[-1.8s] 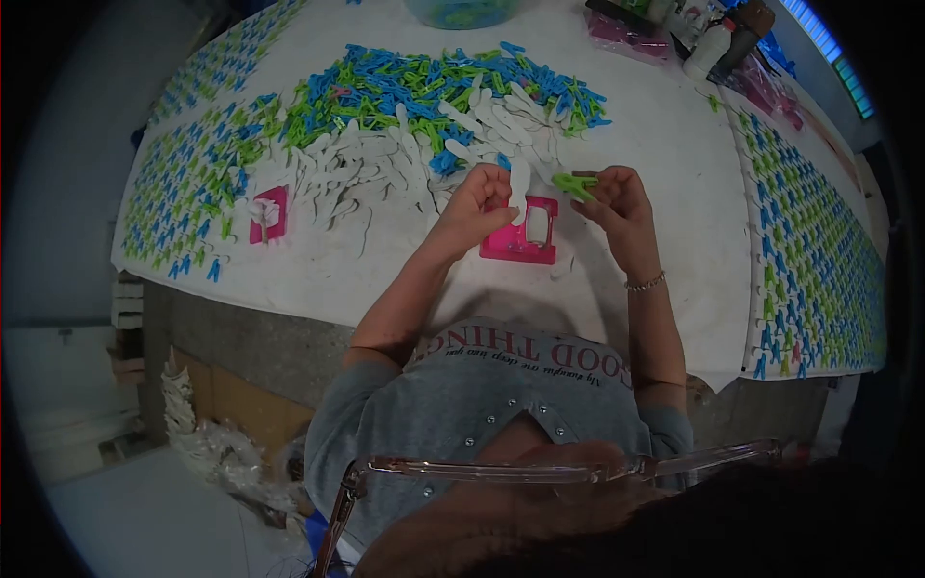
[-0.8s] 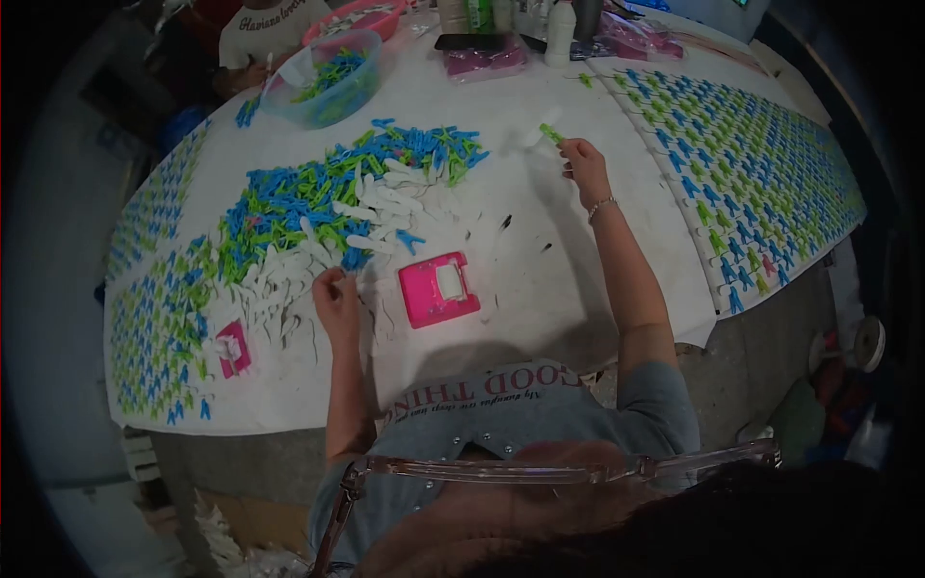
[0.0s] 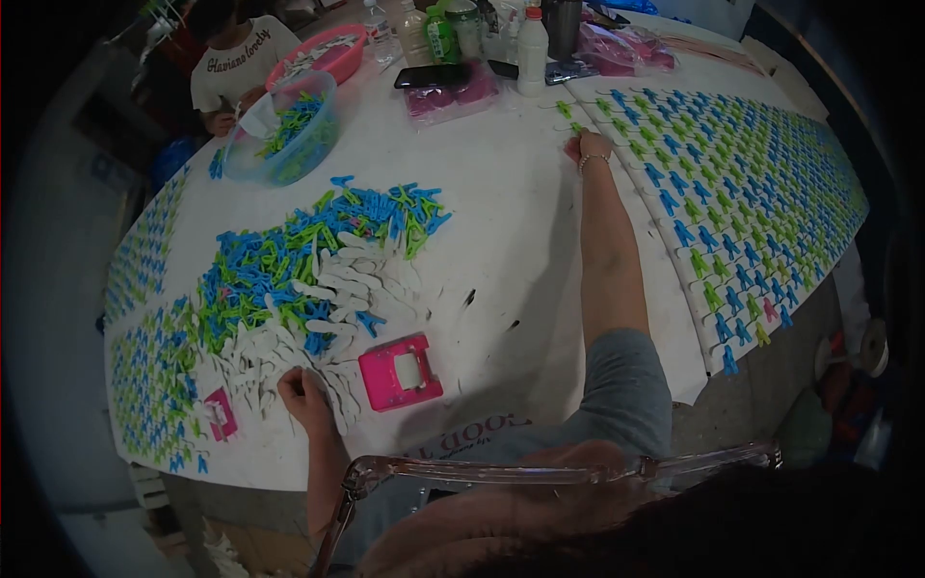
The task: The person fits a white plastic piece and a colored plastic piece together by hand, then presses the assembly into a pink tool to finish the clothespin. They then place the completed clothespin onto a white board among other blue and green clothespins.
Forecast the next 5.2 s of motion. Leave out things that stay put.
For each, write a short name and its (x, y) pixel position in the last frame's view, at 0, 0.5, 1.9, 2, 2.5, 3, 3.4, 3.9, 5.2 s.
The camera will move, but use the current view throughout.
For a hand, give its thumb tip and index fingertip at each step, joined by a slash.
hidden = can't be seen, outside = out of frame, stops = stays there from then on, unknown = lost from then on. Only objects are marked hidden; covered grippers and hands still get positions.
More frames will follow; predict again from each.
white strip: hidden hidden (304, 242) (296, 248) (344, 324) (360, 354) (381, 382) (392, 379) (382, 378)
left hand: (304, 373)/(299, 372) (304, 374)/(300, 373) (293, 392)/(281, 386) (283, 391)/(269, 385) (310, 330)/(305, 317) (338, 352)/(334, 338) (357, 383)/(358, 377) (375, 388)/(371, 384) (370, 392)/(362, 375)
right hand: (581, 127)/(576, 131) (581, 125)/(574, 132) (312, 260)/(327, 253) (303, 262)/(317, 258) (350, 318)/(356, 314) (388, 365)/(384, 353) (402, 376)/(394, 368) (420, 376)/(411, 372) (409, 379)/(394, 360)

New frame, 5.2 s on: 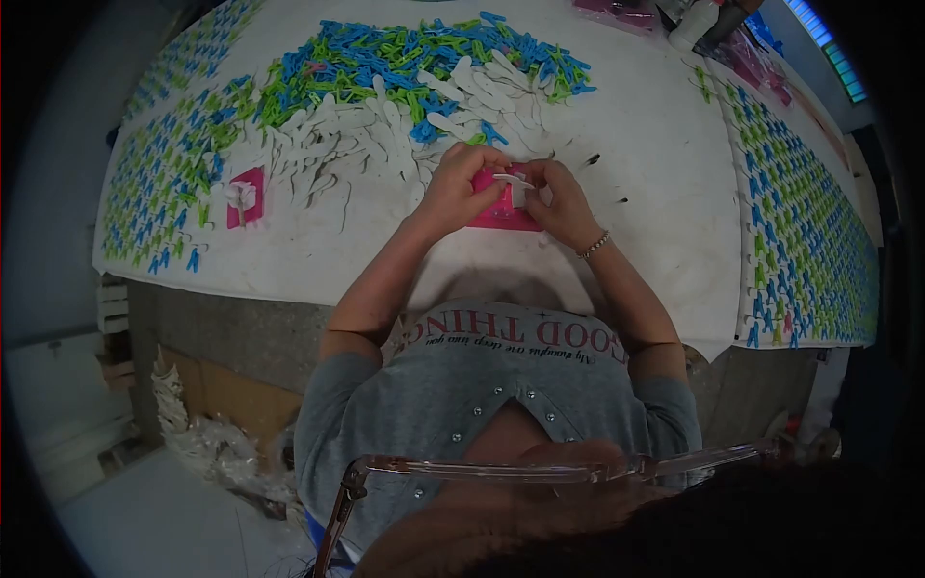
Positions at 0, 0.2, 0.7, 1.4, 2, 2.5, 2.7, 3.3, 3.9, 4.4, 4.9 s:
white strip: (513, 181) (527, 187) (559, 179) (493, 135) (495, 151) (523, 134) (635, 87) (681, 65) stops
blue clothespin: hidden hidden (586, 85) (584, 90) (528, 165) (534, 144) (640, 93) (682, 71) stops
white strip: hidden hidden hidden hidden hidden hidden hidden hidden hidden (444, 83) (467, 106)
left hand: (499, 187)/(504, 165) (503, 193)/(509, 174) (539, 195)/(543, 178) (492, 162)/(478, 136) (502, 177)/(495, 145) (504, 171)/(497, 132) (433, 133)/(417, 116) (412, 144)/(404, 131) (410, 147)/(400, 133) (403, 142)/(396, 133) (473, 85)/(453, 82)
right hand: (532, 197)/(528, 170) (547, 200)/(543, 177) (578, 186)/(567, 159) (594, 101)/(596, 96) (551, 178)/(560, 166) (553, 159)/(559, 157) (649, 101)/(641, 111) (685, 75)/(673, 74) (687, 72)/(670, 75) (631, 115)/(629, 119) (600, 154)/(602, 153)

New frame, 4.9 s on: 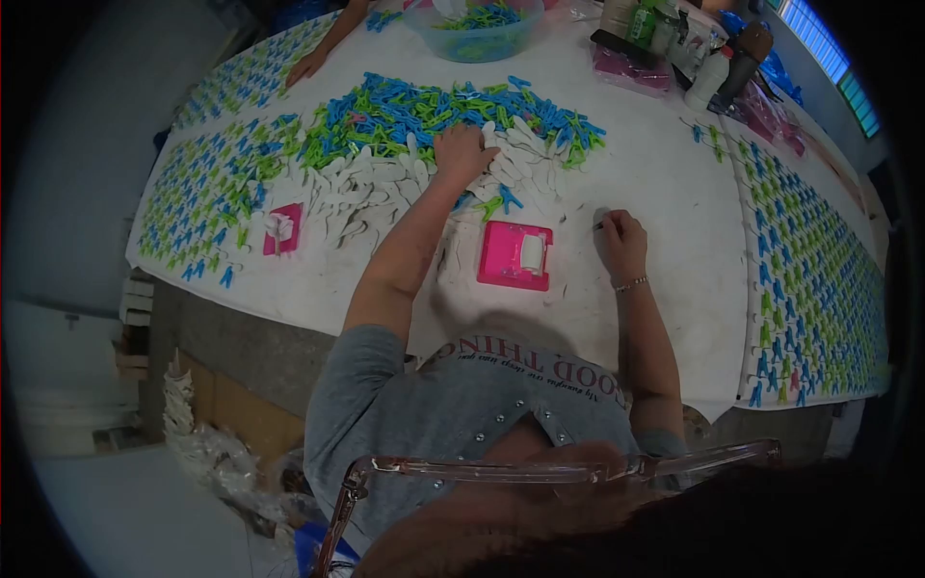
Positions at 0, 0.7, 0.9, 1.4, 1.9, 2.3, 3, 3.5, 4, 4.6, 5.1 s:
white strip: (485, 171) (516, 215) (522, 232) (522, 246) (545, 246) (543, 237) (534, 249) (560, 242) (477, 218) (519, 224) (528, 227)
blue clothespin: (509, 198) (509, 198) (509, 198) (509, 198) (509, 198) (509, 198) (509, 198) (509, 198) (507, 197) (561, 235) (546, 238)
left hand: (495, 150)/(477, 146) (499, 197)/(498, 191) (507, 218)/(510, 211) (507, 248)/(503, 243) (526, 253)/(523, 247) (531, 254)/(523, 245) (512, 255)/(518, 238) (541, 257)/(548, 238) (480, 237)/(468, 214) (515, 246)/(510, 216) (522, 256)/(519, 227)
right hand: (608, 219)/(610, 218) (537, 237)/(535, 229) (538, 247)/(538, 237) (545, 256)/(543, 247) (567, 247)/(560, 236) (541, 254)/(545, 230) (555, 260)/(554, 244) (572, 251)/(562, 225) (506, 218)/(521, 199) (577, 248)/(580, 231) (558, 255)/(567, 239)

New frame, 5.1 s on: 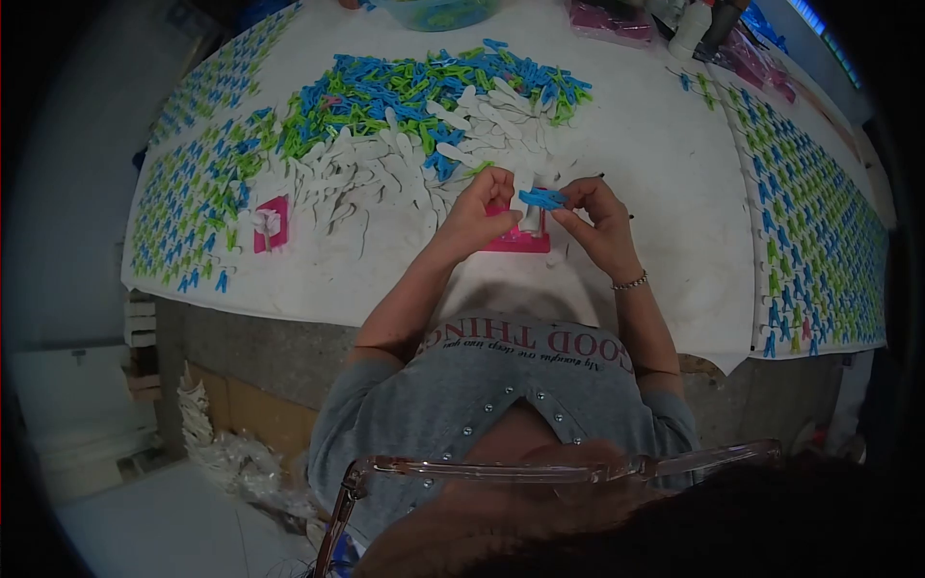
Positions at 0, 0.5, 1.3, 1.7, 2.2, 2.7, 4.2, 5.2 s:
white strip: (522, 188) (692, 125) (713, 114) (725, 114) hidden hidden hidden hidden
blue clothespin: (542, 198) (701, 133) (718, 121) stops
white strip: hidden hidden hidden hidden hidden hidden (518, 209) (548, 198)
left hand: (519, 219)/(512, 189) (427, 217)/(411, 204) (431, 221)/(418, 212) (448, 200)/(444, 193) (672, 338)/(673, 332) (607, 345)/(608, 340) (502, 197)/(503, 188) (532, 212)/(529, 207)
right hand: (557, 214)/(564, 196) (706, 136)/(695, 137) (723, 126)/(713, 124) (701, 98)/(693, 101) (334, 358)/(382, 343) (533, 166)/(581, 164) (534, 211)/(533, 201) (555, 202)/(551, 177)

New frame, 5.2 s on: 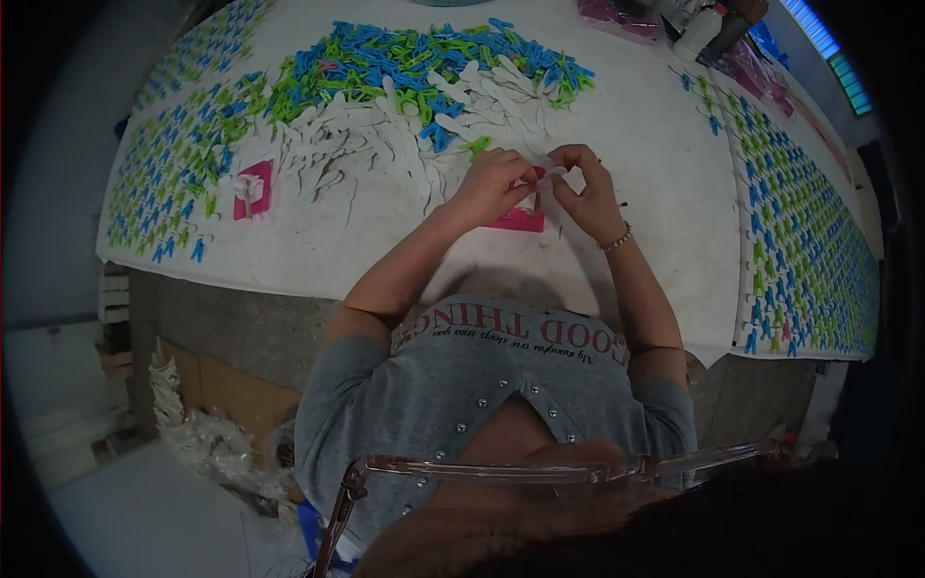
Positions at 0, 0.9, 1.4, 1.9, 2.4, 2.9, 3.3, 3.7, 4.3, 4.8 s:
white strip: (549, 176) (527, 187) (555, 181) (449, 150) (469, 152) (511, 166) (517, 169) (661, 108) (688, 96) (690, 95)
green clothespin: (478, 144) (478, 144) (478, 144) (497, 133) (523, 119) (541, 180) (534, 185) (674, 114) (696, 103) (696, 103)
left hand: (531, 189)/(528, 184) (513, 192)/(515, 174) (539, 195)/(546, 178) (455, 173)/(450, 153) (472, 176)/(463, 150) (508, 191)/(499, 160) (508, 197)/(507, 162) (442, 198)/(427, 178) (430, 216)/(419, 207) (428, 209)/(417, 204)
right hand: (556, 180)/(554, 155) (550, 199)/(547, 181) (574, 186)/(564, 161) (486, 155)/(473, 154) (527, 122)/(526, 106) (561, 201)/(565, 182) (550, 202)/(554, 183) (672, 118)/(667, 119) (696, 107)/(688, 104) (692, 104)/(679, 108)

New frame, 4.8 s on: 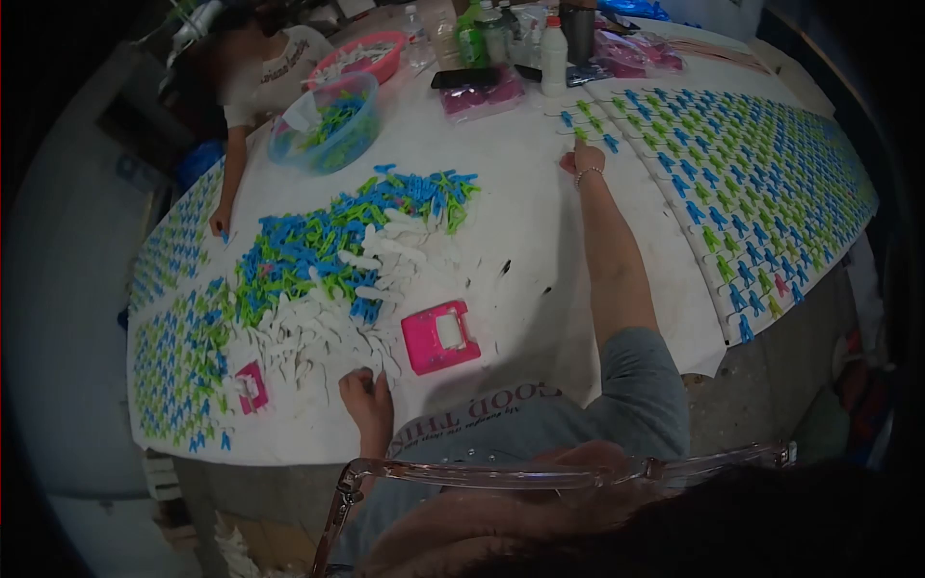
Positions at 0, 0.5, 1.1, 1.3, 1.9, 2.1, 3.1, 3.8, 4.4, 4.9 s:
white strip: hidden (328, 350) (420, 324) (424, 332) (442, 329) (447, 327) (430, 331) (459, 322) (393, 319) (396, 309)
green clothespin: hidden hidden hidden hidden hidden hidden hidden hidden (458, 221) (431, 298)
left hand: (380, 374)/(369, 374) (327, 353)/(328, 347) (402, 324)/(402, 316) (406, 331)/(405, 325) (424, 340)/(419, 336) (427, 339)/(422, 336) (418, 342)/(412, 327) (450, 337)/(445, 324) (409, 320)/(393, 303) (403, 330)/(390, 308)
right hand: (577, 139)/(569, 151) (510, 204)/(509, 206) (444, 328)/(435, 317) (444, 329)/(436, 321) (467, 327)/(457, 320) (468, 324)/(457, 315) (454, 330)/(441, 314) (477, 318)/(457, 305) (470, 222)/(464, 212) (443, 303)/(447, 289)

